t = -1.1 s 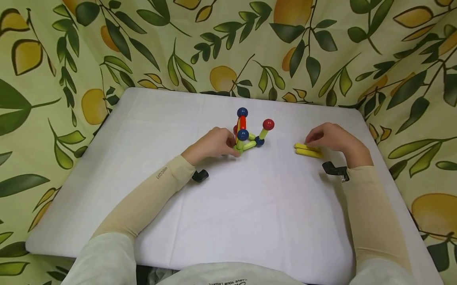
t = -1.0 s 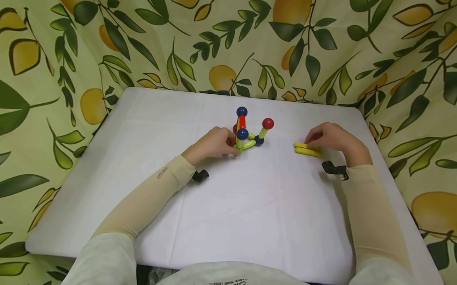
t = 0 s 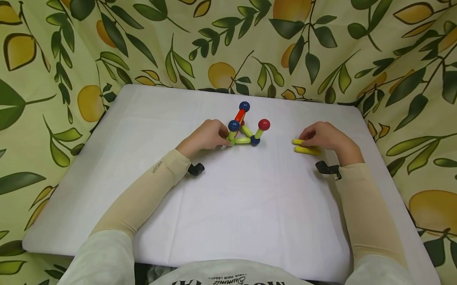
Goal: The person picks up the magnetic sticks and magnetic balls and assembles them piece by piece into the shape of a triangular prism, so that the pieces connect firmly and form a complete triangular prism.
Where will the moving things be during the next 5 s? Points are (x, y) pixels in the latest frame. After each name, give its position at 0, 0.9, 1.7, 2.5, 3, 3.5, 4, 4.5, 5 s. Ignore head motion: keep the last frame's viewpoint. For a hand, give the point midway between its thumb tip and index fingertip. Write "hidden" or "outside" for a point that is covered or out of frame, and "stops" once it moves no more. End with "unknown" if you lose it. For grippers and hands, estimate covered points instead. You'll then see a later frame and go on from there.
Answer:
long yellow magnetic stick: (303, 142) (261, 109) (246, 131) stops
left hand: (232, 141) (232, 140) (231, 140) (232, 139) (232, 139) (223, 131) (205, 138) (207, 137) (208, 133)
right hand: (304, 142) (264, 108) (247, 129) (244, 123) (246, 108) (264, 119) (260, 137) stops

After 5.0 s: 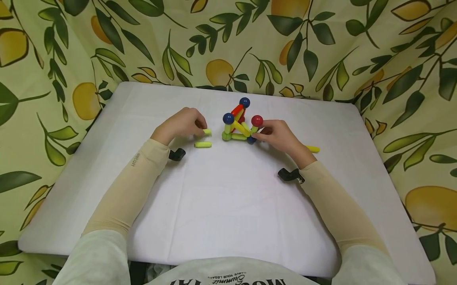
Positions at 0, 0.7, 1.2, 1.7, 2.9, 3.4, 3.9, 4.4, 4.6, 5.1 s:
long yellow magnetic stick: (312, 149) (312, 149) (312, 149) (312, 149) (312, 149) (312, 149) (312, 149) (312, 149) (312, 149) (303, 147)
short lime-green magnetic stick: (204, 131) (239, 111) (247, 117) (247, 119) (240, 119) (235, 116) (235, 112) stops
left hand: (206, 131) (240, 113) (249, 119) (248, 120) (228, 127) (233, 121) (234, 117) (228, 136) (230, 139) (230, 135)
right hand: (255, 133) (256, 135) (257, 135) (257, 135) (251, 142) (240, 149) (236, 149) (290, 125) (302, 131) (307, 149)

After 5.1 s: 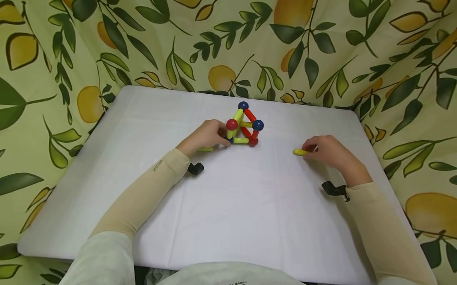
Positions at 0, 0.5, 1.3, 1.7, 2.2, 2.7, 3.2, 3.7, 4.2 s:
long yellow magnetic stick: (304, 152) (299, 146) (258, 107) (247, 110) (242, 127) (241, 130) stops
left hand: (232, 139) (232, 139) (231, 139) (231, 139) (231, 140) (231, 139) (231, 139) (214, 138) (207, 151)
right hand: (307, 154) (303, 148) (260, 107) (248, 106) (243, 125) (242, 129) (249, 120) (270, 123) (261, 136)

